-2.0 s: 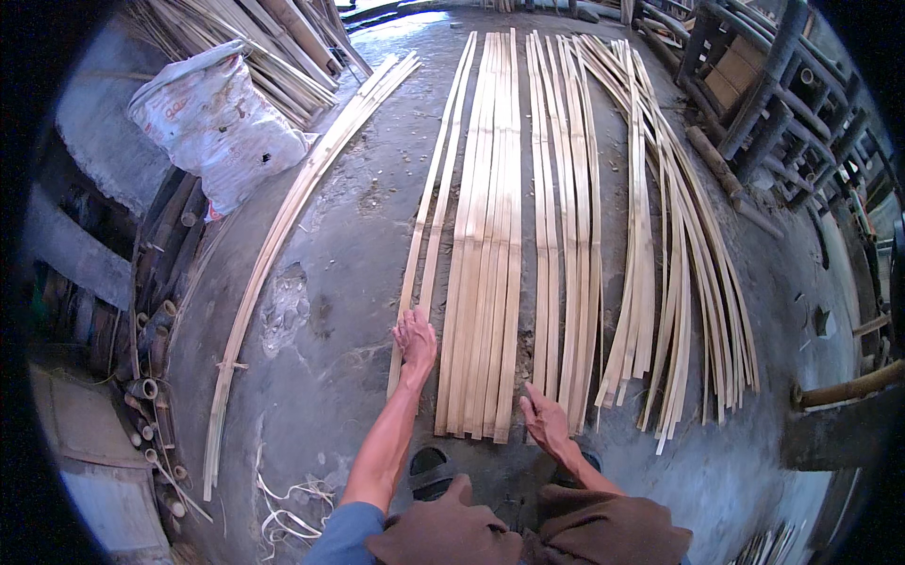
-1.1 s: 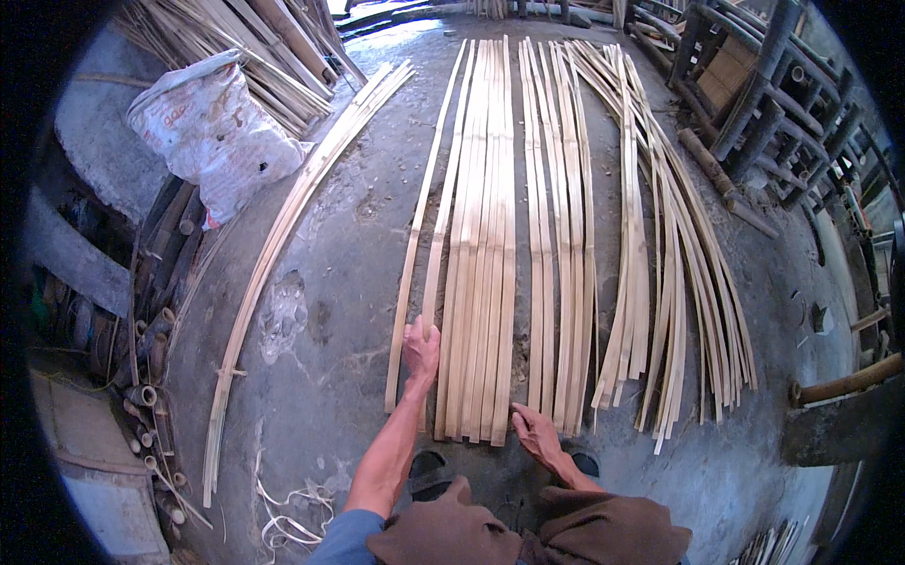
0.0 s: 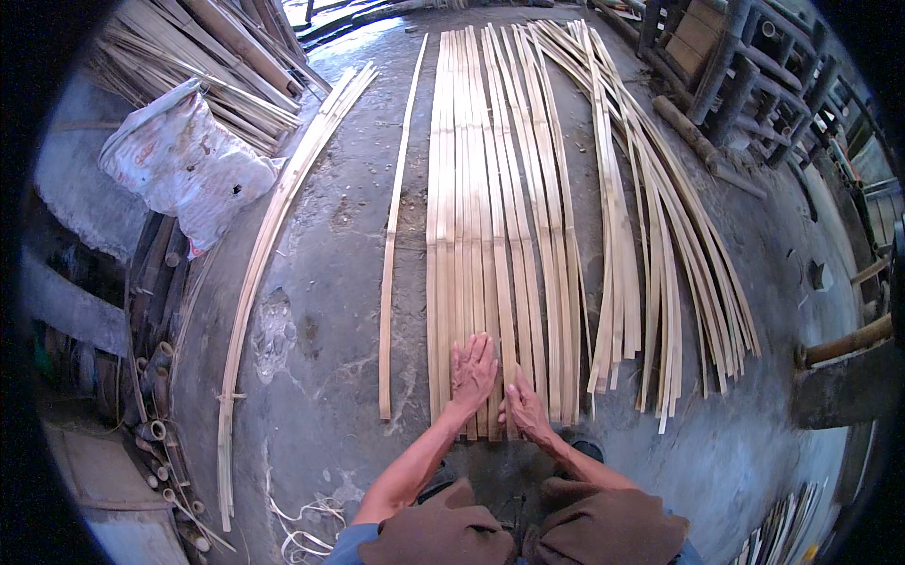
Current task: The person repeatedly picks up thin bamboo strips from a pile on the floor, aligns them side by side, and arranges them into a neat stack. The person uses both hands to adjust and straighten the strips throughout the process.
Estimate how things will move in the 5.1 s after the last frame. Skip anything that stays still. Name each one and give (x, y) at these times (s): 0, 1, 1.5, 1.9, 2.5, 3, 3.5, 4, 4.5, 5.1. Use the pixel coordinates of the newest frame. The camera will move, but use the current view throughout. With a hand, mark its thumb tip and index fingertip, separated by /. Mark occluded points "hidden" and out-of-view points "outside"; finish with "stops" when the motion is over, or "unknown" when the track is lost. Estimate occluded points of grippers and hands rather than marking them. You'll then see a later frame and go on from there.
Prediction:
thin bamboo strip: (486, 230) (486, 230) (480, 229) (463, 225) (460, 220) (506, 227) (506, 231) (549, 220) (556, 223) (559, 229)
thin bamboo strip: (392, 223) (392, 223) (392, 223) (392, 223) (392, 223) (392, 223) (392, 223) (393, 228) (403, 222) (505, 213)
left hand: (496, 363)/(490, 339) (495, 359)/(488, 338) (492, 338)/(480, 338) (467, 341)/(459, 340) (470, 337)/(452, 325) (511, 348)/(505, 338) (497, 369)/(494, 343) (402, 337)/(375, 318) (407, 315)/(413, 328) (512, 340)/(516, 348)
right hand: (510, 386)/(519, 364) (503, 387)/(522, 359) (507, 380)/(518, 352) (492, 378)/(500, 353) (498, 381)/(501, 356) (516, 385)/(528, 361) (512, 389)/(527, 364) (562, 363)/(573, 346) (574, 360)/(580, 336) (516, 381)/(518, 363)

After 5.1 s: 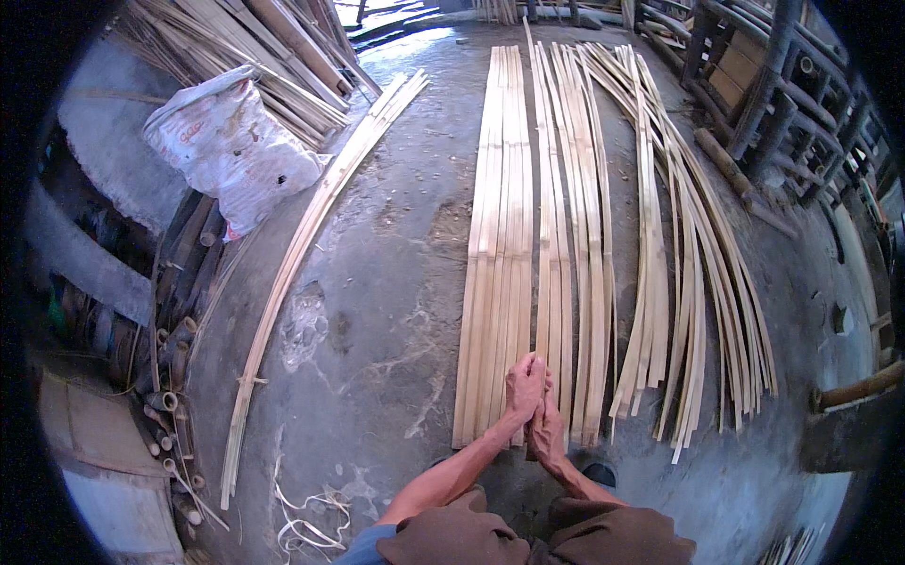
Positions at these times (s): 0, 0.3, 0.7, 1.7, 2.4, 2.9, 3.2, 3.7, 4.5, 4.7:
thin bamboo strip: (543, 234) (544, 245) (537, 258) stops
thin bamboo strip: (553, 249) (553, 249) (553, 249) (553, 249) (556, 259) (537, 253) (502, 241) (459, 241) (459, 254) (459, 253)
left hand: (538, 358)/(541, 366) (532, 378)/(525, 357) (520, 387)/(519, 359) (534, 399)/(533, 369) (541, 388)/(535, 363) (532, 356)/(530, 369) (493, 336)/(495, 348) (448, 347)/(445, 354) (456, 357)/(439, 338) (455, 361)/(439, 342)
right hand: (538, 399)/(541, 382) (542, 401)/(555, 377) (529, 406)/(539, 381) (547, 403)/(559, 378) (549, 406)/(554, 381) (550, 397)/(548, 380) (551, 401)/(549, 385) (547, 408)/(544, 393) (565, 398)/(565, 387) (562, 401)/(570, 382)

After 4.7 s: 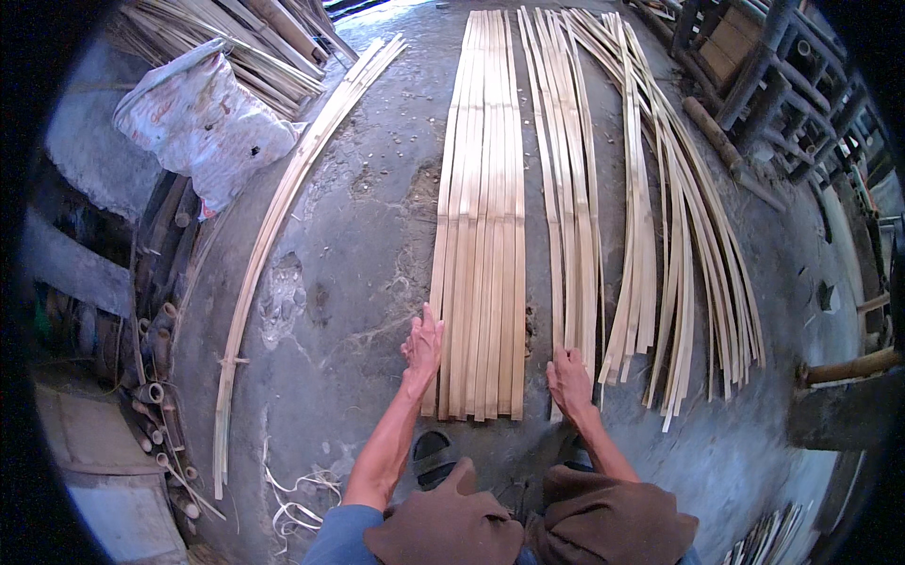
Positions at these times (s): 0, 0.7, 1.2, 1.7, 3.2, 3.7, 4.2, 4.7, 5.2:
thin bamboo strip: (554, 218) (559, 222) (537, 213) (465, 195) (435, 209) stops
left hand: (440, 326)/(424, 308) (475, 339)/(468, 329) (531, 338)/(535, 347) (455, 319)/(451, 327) (480, 348)/(475, 332) (521, 371)/(521, 360) (521, 366)/(519, 339) stops
right hand: (552, 367)/(559, 348) (549, 370)/(555, 348) (544, 365)/(541, 351) (554, 367)/(551, 352) (597, 362)/(598, 340) (564, 369)/(582, 347) (596, 365)/(600, 347) (594, 359)/(602, 337) (561, 362)/(576, 345)

